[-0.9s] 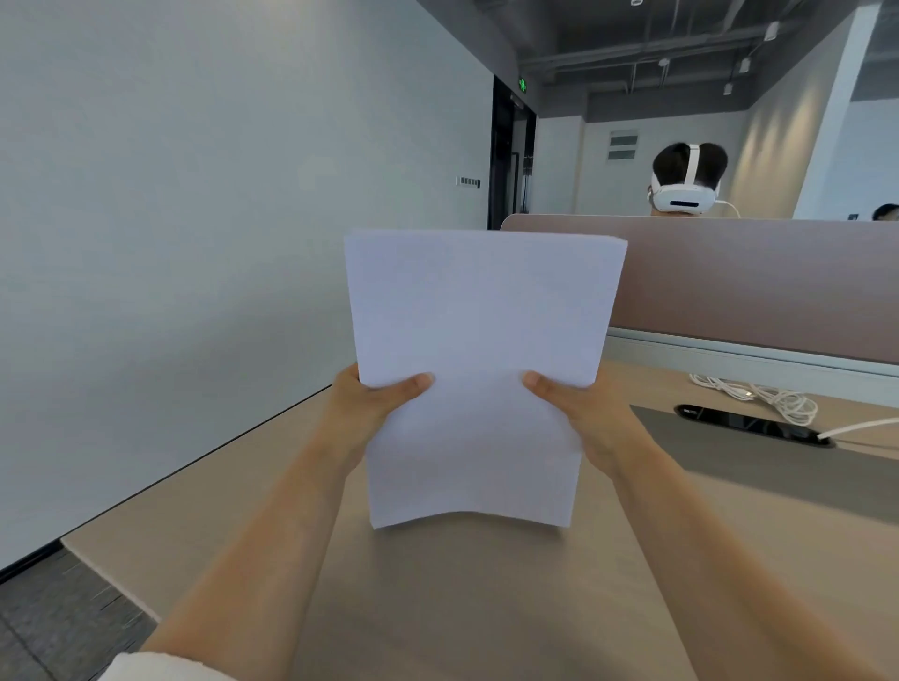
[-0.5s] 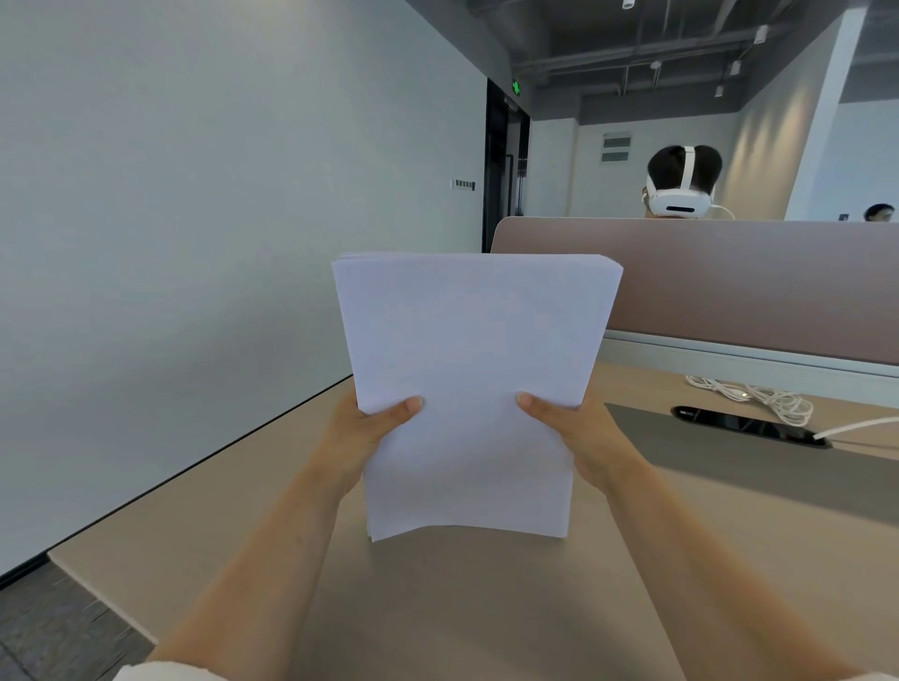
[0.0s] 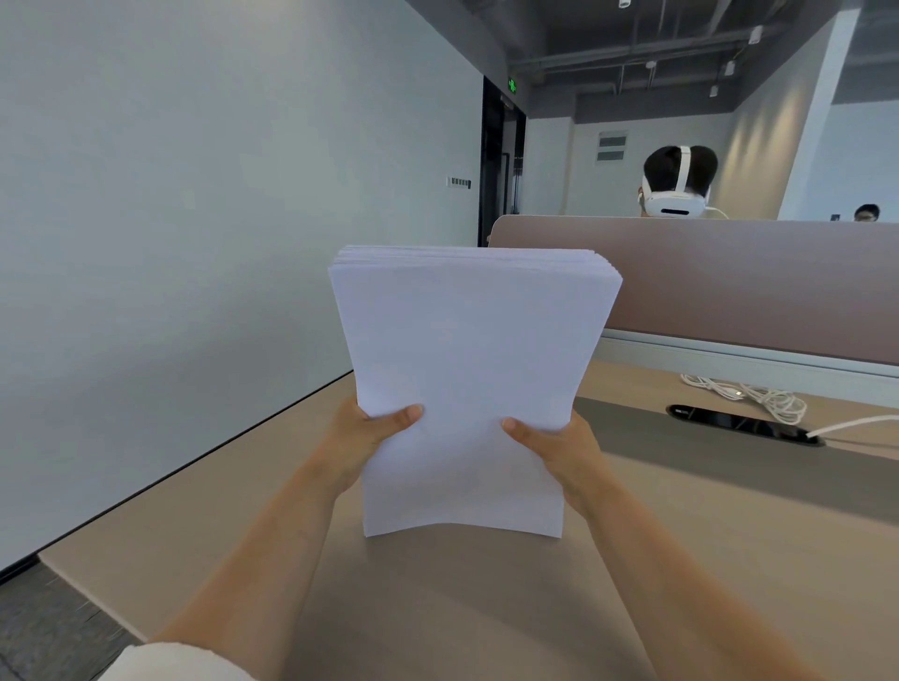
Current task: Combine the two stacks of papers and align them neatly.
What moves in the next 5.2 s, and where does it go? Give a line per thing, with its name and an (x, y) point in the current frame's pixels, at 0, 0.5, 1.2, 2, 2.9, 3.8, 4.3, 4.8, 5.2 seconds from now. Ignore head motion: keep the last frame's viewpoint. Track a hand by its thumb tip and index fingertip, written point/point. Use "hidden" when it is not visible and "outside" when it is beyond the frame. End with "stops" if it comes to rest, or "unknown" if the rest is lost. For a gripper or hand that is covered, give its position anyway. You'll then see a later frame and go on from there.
stack of white paper: (468, 397) (467, 394) (462, 386) (466, 384) (472, 394) (488, 395) (487, 422) stops
left hand: (426, 412)/(420, 380) (431, 417)/(426, 387) (428, 421)/(421, 391) (426, 446)/(425, 435) (427, 454)/(431, 432) (391, 383)/(389, 381) (412, 438)/(404, 409) (414, 450)/(405, 409) (412, 436)/(403, 415)
right hand: (500, 421)/(514, 392) (515, 336)/(524, 321) (497, 367)/(505, 348) (503, 315)/(599, 250) (439, 332)/(467, 299) (569, 382)/(575, 386) (560, 422)/(564, 401) (555, 429)/(564, 410) (567, 412)/(605, 394)

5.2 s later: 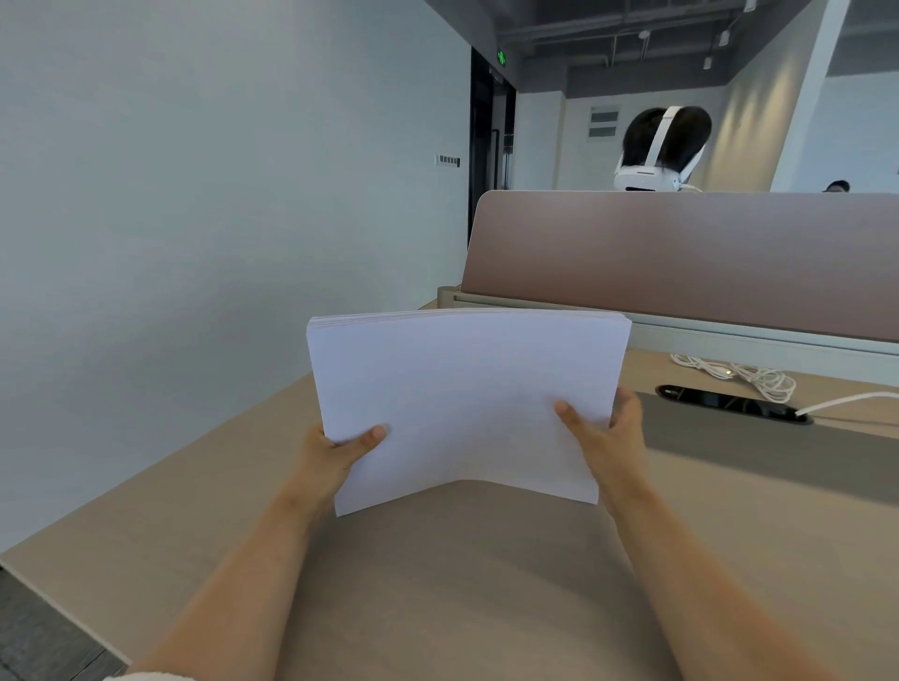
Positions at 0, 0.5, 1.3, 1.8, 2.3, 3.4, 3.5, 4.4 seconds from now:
stack of white paper: (468, 402) (465, 401) (466, 406) (457, 390) (477, 366) (477, 364) (476, 362) (432, 408)
left hand: (391, 424)/(382, 402) (388, 431)/(388, 411) (392, 437)/(391, 406) (363, 392)/(347, 367) (415, 370)/(409, 339) (431, 425)/(426, 403) (425, 426)/(423, 406) (398, 410)/(380, 403)
right hand: (552, 396)/(593, 376) (426, 370)/(441, 281) (448, 376)/(447, 344) (442, 347)/(489, 323) (529, 340)/(532, 341) (519, 412)/(525, 397) (515, 416)/(525, 400) (473, 415)/(485, 417)

